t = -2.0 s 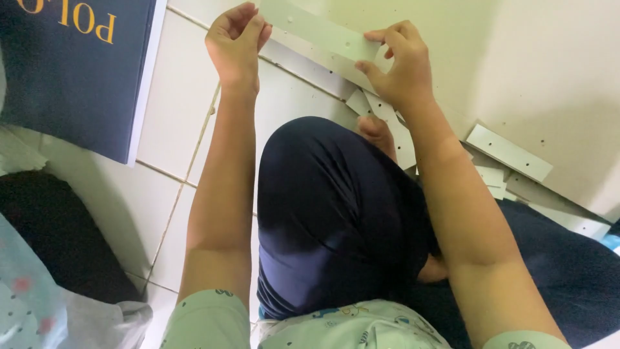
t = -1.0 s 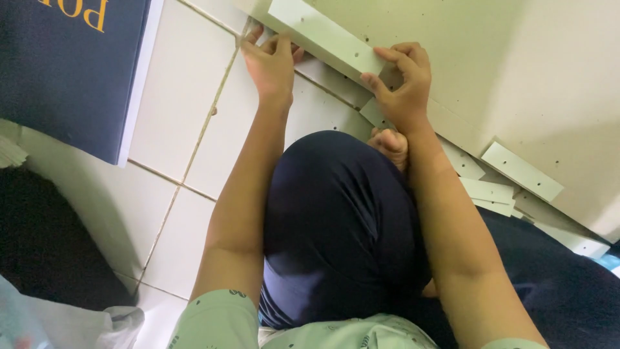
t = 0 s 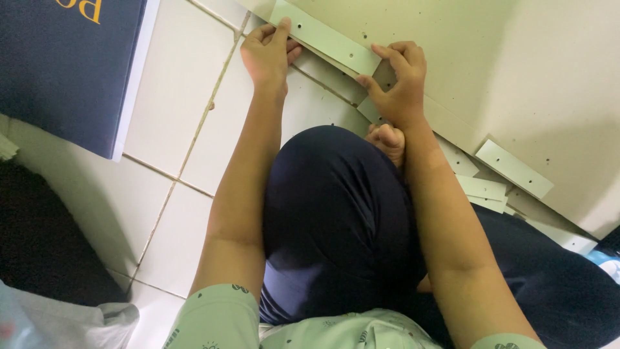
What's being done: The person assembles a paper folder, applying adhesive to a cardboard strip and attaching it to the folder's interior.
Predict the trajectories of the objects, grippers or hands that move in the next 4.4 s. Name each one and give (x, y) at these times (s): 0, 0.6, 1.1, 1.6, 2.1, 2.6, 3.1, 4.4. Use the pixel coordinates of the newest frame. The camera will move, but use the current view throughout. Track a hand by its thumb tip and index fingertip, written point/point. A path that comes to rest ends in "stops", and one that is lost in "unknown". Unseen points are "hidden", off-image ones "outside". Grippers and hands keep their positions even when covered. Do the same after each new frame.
left hand: (286, 19)/(280, 24) (285, 18)/(282, 26) (285, 18)/(282, 26) (303, 33)/(298, 36) (295, 25)/(295, 32) (293, 23)/(296, 32) (291, 21)/(294, 33) (327, 37)/(322, 39)

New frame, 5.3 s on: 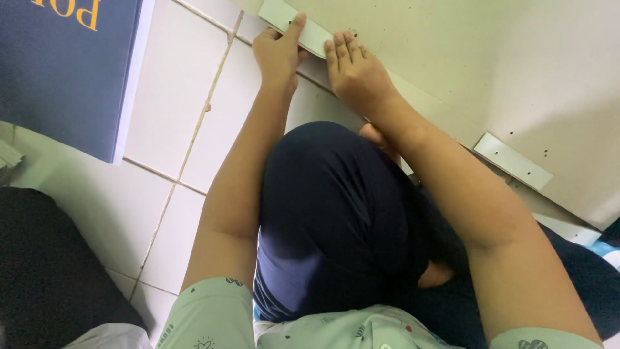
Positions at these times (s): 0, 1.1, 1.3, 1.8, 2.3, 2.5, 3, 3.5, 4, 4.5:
left hand: (301, 14)/(297, 37) (283, 15)/(294, 32) (284, 16)/(294, 31) (281, 15)/(286, 32) (285, 15)/(286, 36) (285, 14)/(285, 19) (276, 42)/(281, 42) (552, 5)/(539, 17) (537, 150)/(530, 131) (506, 153)/(502, 142)
right hand: (338, 57)/(328, 42) (330, 67)/(314, 44) (331, 66)/(314, 44) (347, 71)/(354, 42) (348, 72)/(359, 48) (393, 63)/(400, 41) (572, 106)/(579, 95) outside outside (606, 164)/outside

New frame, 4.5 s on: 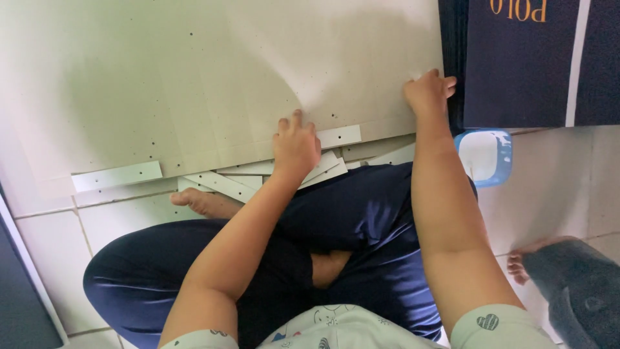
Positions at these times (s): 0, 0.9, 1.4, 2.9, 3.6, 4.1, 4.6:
navy POLO paper folder sheet with beige interior: (237, 68) (237, 68) (231, 73) (188, 78) (203, 99) (208, 108) (214, 103)
left hand: (314, 140)/(309, 133) (300, 137)/(295, 139) (294, 135)/(295, 138) (281, 118)/(275, 108) (327, 146)/(343, 118) (332, 142)/(347, 143) (329, 138)/(345, 140)
right hand: (410, 83)/(434, 77) (390, 88)/(449, 73) (399, 78)/(451, 65) (335, 116)/(356, 93) (357, 103)/(373, 93) (377, 125)/(370, 111) (364, 149)/(364, 133)

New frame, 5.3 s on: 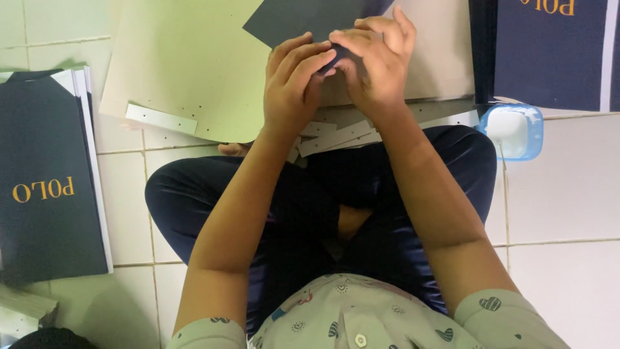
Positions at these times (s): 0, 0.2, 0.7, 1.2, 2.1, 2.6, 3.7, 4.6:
navy POLO paper folder sheet with beige interior: (242, 53) (240, 53) (254, 48) (254, 61) (234, 46) (245, 45) (242, 57) (215, 73)
left hand: (318, 64)/(332, 55) (308, 53)/(317, 52) (239, 34)/(248, 29) (257, 74)/(244, 55) (208, 80)/(232, 111) (250, 82)/(222, 105) (104, 120)/(150, 123) (101, 117)/(137, 111)
right hand: (337, 54)/(336, 36) (329, 43)/(342, 16) (306, 24)/(310, 2) (270, 57)/(269, 53) (263, 63)/(268, 84) (289, 57)/(279, 75) outside (209, 62)/(223, 87)

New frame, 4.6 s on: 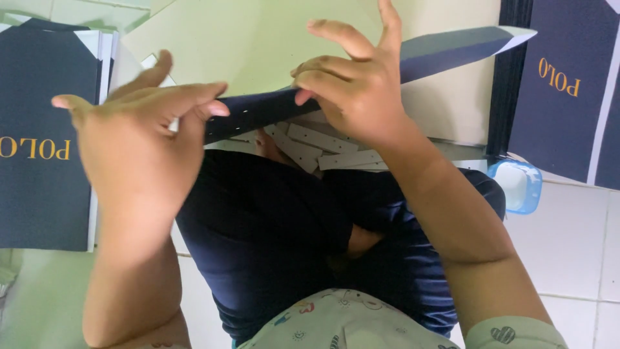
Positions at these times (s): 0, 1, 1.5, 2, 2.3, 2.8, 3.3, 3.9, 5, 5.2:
navy POLO paper folder sheet with beige interior: (276, 73) (288, 70) (292, 71) (323, 104) (332, 86) (296, 51) (296, 51) (283, 63) (372, 75) (369, 81)
left hand: (182, 95)/(224, 98) (152, 62)/(193, 85) (165, 87)/(216, 98) (459, 214)/(469, 192) (463, 213)/(462, 184) (328, 97)/(327, 100) (186, 112)/(179, 110) (157, 102)/(157, 103) (416, 146)/(419, 131) (320, 100)/(315, 83)
right hand: (294, 65)/(303, 92) (419, 48)/(412, 71) (531, 50)/(518, 51) (504, 100)/(450, 116) (480, 80)/(487, 58) (360, 62)/(359, 52) (219, 117)/(216, 107) (223, 124)/(209, 105) (421, 113)/(418, 104) (413, 111)/(412, 104)

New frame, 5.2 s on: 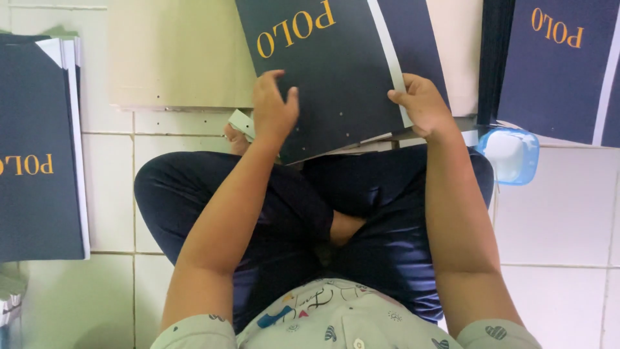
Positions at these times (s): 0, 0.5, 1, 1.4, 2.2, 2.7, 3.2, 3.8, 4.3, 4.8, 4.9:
navy POLO paper folder sheet with beige interior: (341, 63) (345, 67) (344, 63) (351, 59) (357, 53) (361, 51) (354, 50) stops
left hand: (291, 89)/(282, 71) (290, 91)/(260, 101) (277, 77)/(259, 92) (279, 64)/(267, 74) (296, 75)/(275, 77) (312, 83)/(289, 90) (306, 93)/(283, 98) (305, 90)/(281, 96) (309, 92)/(286, 99) (307, 98)/(284, 101) (306, 97)/(283, 101)
right hand: (389, 91)/(387, 83) (379, 106)/(384, 99) (381, 89)/(386, 74) (390, 87)/(386, 73) (380, 98)/(397, 76) (379, 97)/(398, 88) (397, 104)/(425, 97) (390, 105)/(418, 99) (376, 94)/(399, 85) (385, 90)/(407, 87) (385, 91)/(407, 89)

